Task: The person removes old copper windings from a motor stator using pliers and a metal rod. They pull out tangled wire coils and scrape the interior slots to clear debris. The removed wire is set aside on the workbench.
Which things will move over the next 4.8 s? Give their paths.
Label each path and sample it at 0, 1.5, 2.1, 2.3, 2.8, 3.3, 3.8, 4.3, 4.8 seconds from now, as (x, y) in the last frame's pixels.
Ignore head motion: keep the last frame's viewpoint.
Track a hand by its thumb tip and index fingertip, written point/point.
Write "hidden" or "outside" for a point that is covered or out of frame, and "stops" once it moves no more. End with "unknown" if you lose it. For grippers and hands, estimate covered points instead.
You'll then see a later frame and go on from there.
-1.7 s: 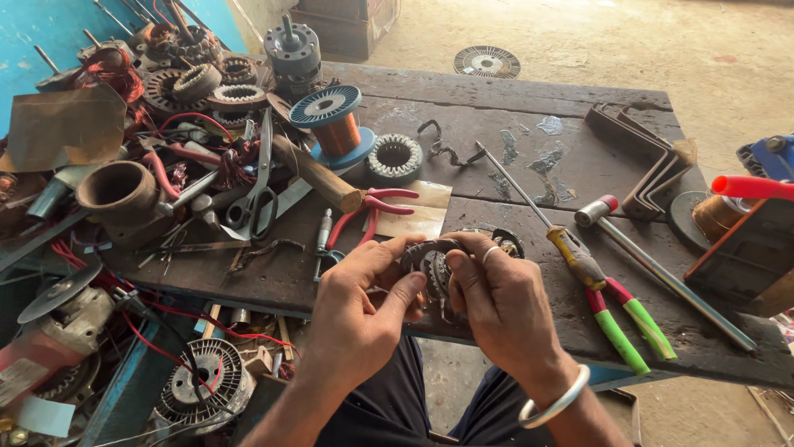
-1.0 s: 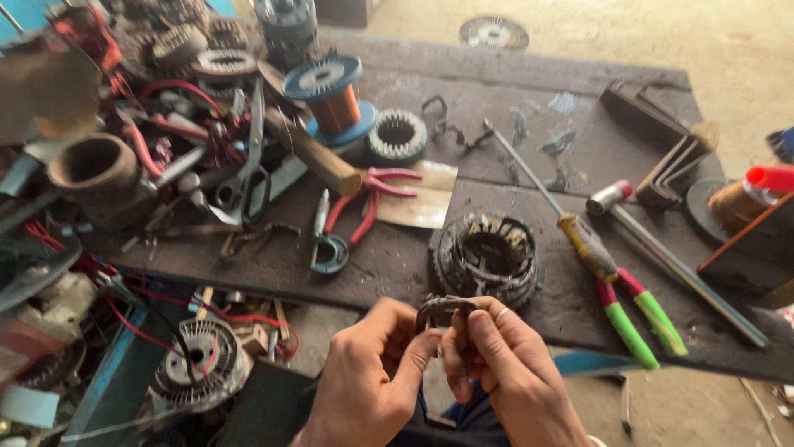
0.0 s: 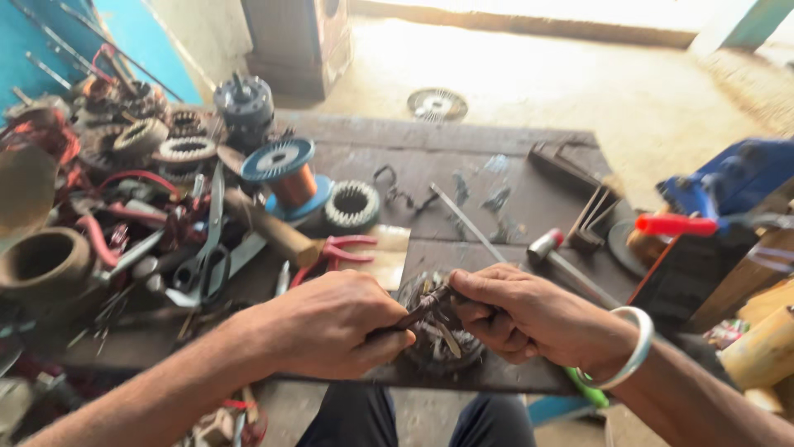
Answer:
dark burnt copper wire bundle: (426, 307) (455, 322) (454, 249) (461, 206) (440, 157) (425, 174) (428, 174) (423, 173) (421, 177)
left hand: (409, 345)/(379, 343) (445, 331)/(443, 298) (435, 246)/(437, 242) (447, 209)/(443, 200) (434, 170)/(432, 168) (429, 176)/(435, 185) (431, 178)/(438, 192) (430, 182)/(433, 188) (436, 195)/(434, 187)
right hand: (461, 267)/(497, 310) (460, 354)/(461, 327) (452, 266)/(450, 245) (457, 219)/(455, 204) (448, 179)/(447, 171) (442, 191)/(436, 182) (449, 181)/(445, 175) (444, 188)/(439, 181) (443, 193)/(439, 180)

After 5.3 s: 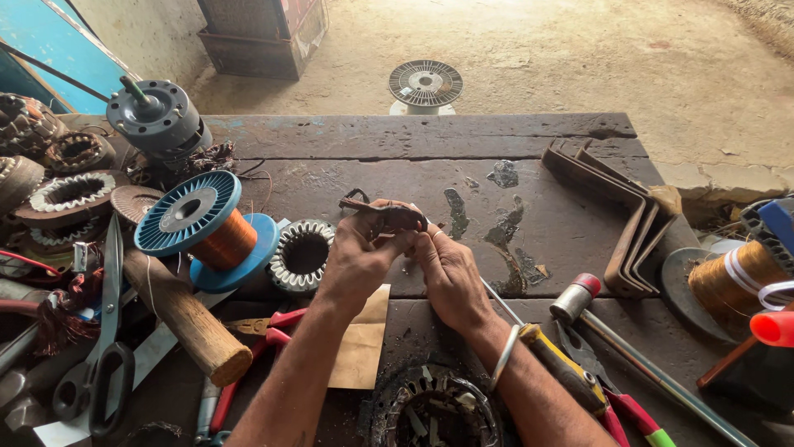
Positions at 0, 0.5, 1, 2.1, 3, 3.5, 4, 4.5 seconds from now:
dark burnt copper wire bundle: (391, 216) (390, 217) (386, 215) (381, 210) (376, 197) (337, 193) (294, 193) (323, 188)
short forked clump of burnt wire: hidden hidden hidden hidden hidden (429, 236) (433, 226) (452, 207)
left hand: (413, 236)/(417, 222) (408, 235)/(415, 219) (407, 231)/(407, 209) (394, 219)/(396, 204) (368, 199)/(381, 199) (355, 193)/(358, 186) (314, 182)/(309, 177) (346, 193)/(344, 172)
right hand: (424, 233)/(410, 244) (429, 234)/(423, 257) (408, 258)/(407, 255) (435, 239)/(423, 233) (453, 224)/(441, 221) (443, 233)/(429, 233) (454, 231)/(442, 230) (470, 218)/(465, 213)

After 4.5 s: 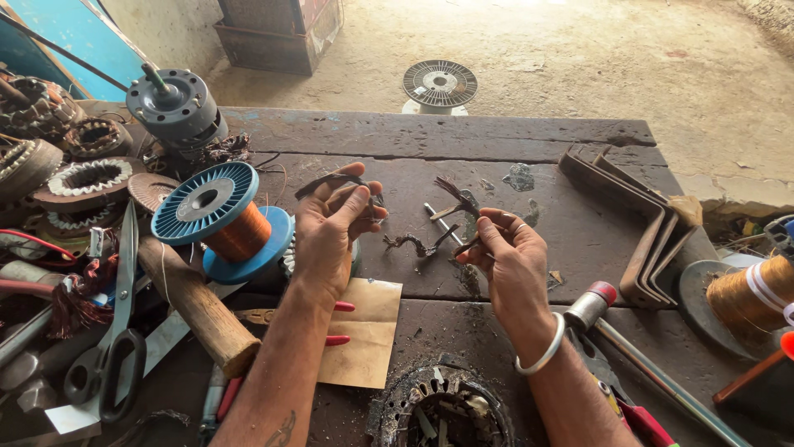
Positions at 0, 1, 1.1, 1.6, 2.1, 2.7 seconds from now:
dark burnt copper wire bundle: (340, 183) (346, 186) (345, 185) (317, 181) (300, 184) (304, 186)
short forked clump of burnt wire: (468, 207) (469, 206) (469, 206) (508, 193) (547, 223) (547, 223)
left hand: (363, 189)/(361, 168) (378, 193)/(376, 179) (373, 190)/(375, 180) (324, 170)/(343, 171) (309, 170)/(329, 173) (315, 172)/(335, 173)
right hand: (487, 219)/(481, 213) (483, 223)/(481, 218) (484, 222)/(482, 217) (525, 208)/(523, 203) (562, 222)/(575, 214) (385, 218)/(375, 196)

